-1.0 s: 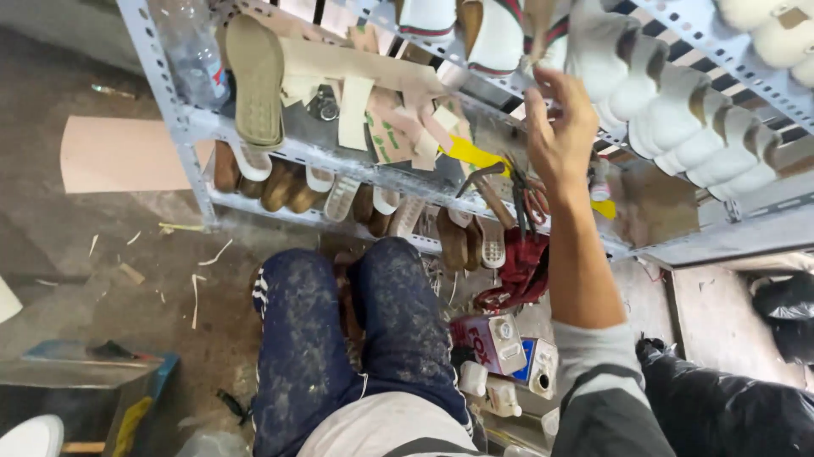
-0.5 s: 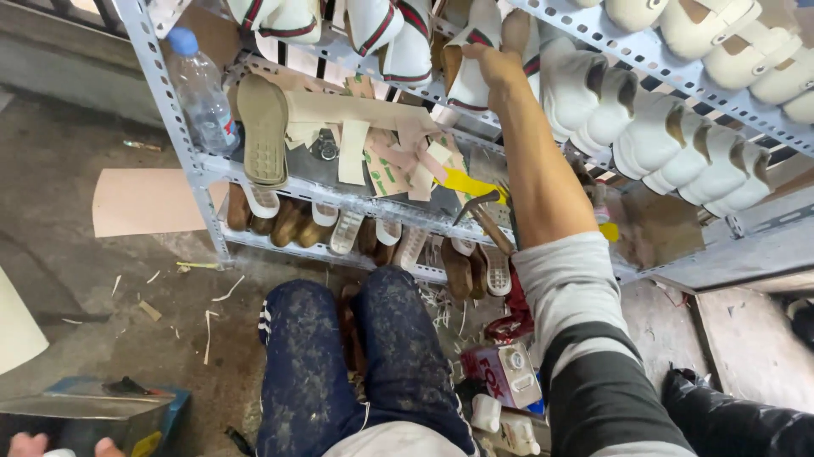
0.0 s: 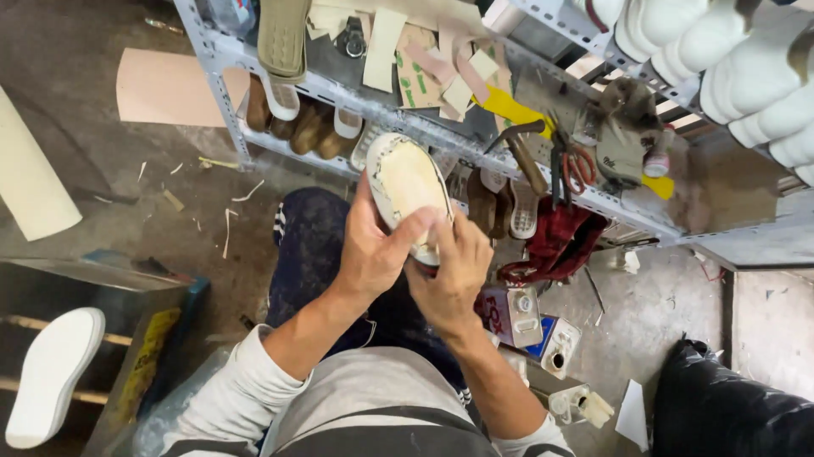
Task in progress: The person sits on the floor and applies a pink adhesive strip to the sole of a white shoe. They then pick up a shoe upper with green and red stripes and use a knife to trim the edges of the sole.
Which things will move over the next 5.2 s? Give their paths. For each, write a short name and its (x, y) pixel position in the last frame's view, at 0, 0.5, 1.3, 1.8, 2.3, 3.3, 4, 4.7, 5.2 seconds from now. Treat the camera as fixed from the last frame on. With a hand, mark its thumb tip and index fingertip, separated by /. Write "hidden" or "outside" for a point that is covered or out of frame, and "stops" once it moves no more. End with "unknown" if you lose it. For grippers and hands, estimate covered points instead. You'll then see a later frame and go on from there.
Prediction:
white shoe upper with green and red stripes: (410, 193) (408, 231) (414, 232) (396, 313) (319, 427) (330, 448) (341, 429) (338, 435) (351, 418)
red-handled scissors: (571, 157) (571, 157) (617, 142) (520, 320) (464, 378) (493, 389) (481, 382) (494, 385) (494, 357)
left hand: (431, 222)/(397, 154) (415, 234)/(414, 176) (414, 215)/(427, 188) (403, 294)/(427, 249) (352, 393)/(392, 368) (363, 405)/(397, 381) (372, 391)/(407, 367) (369, 393)/(399, 372) (377, 381)/(414, 361)
right hand: (407, 238)/(442, 205) (543, 200)/(552, 182) (620, 138)/(622, 118) (519, 291)/(506, 312) (417, 397)/(432, 389) (428, 406)/(447, 393) (426, 401)/(442, 389) (432, 397)/(449, 387) (498, 323)/(491, 359)

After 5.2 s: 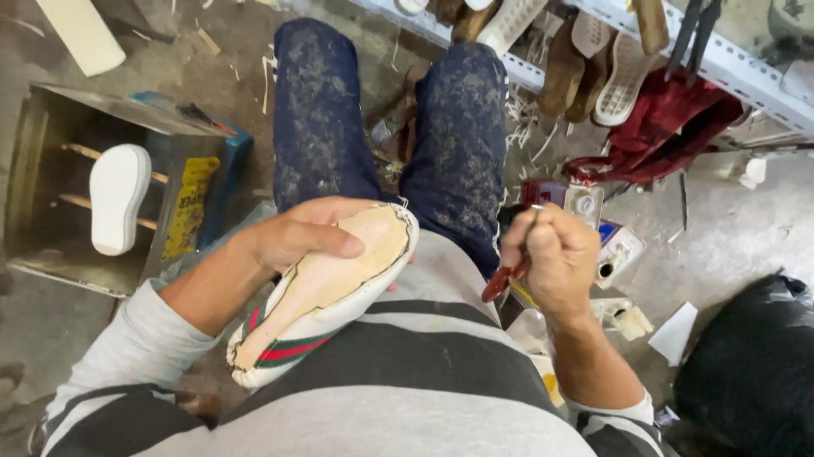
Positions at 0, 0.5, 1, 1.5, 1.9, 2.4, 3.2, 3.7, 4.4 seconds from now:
red-handled scissors: (514, 258) (491, 263) (500, 271) (504, 272) (503, 273) (504, 272) (559, 251) (497, 264) (505, 246)
left hand: (363, 258)/(418, 245) (354, 271)/(409, 249) (364, 285)/(420, 253) (364, 284)/(419, 253) (364, 286)/(420, 254) (364, 286)/(419, 255) (358, 275)/(409, 254) (364, 280)/(420, 248) (350, 265)/(408, 214)
right hand: (532, 219)/(512, 260) (441, 267)/(454, 261) (441, 284)/(458, 275) (445, 285)/(463, 275) (443, 284)/(462, 275) (441, 286)/(461, 276) (586, 248)/(566, 245) (440, 274)/(459, 266) (499, 208)/(500, 222)

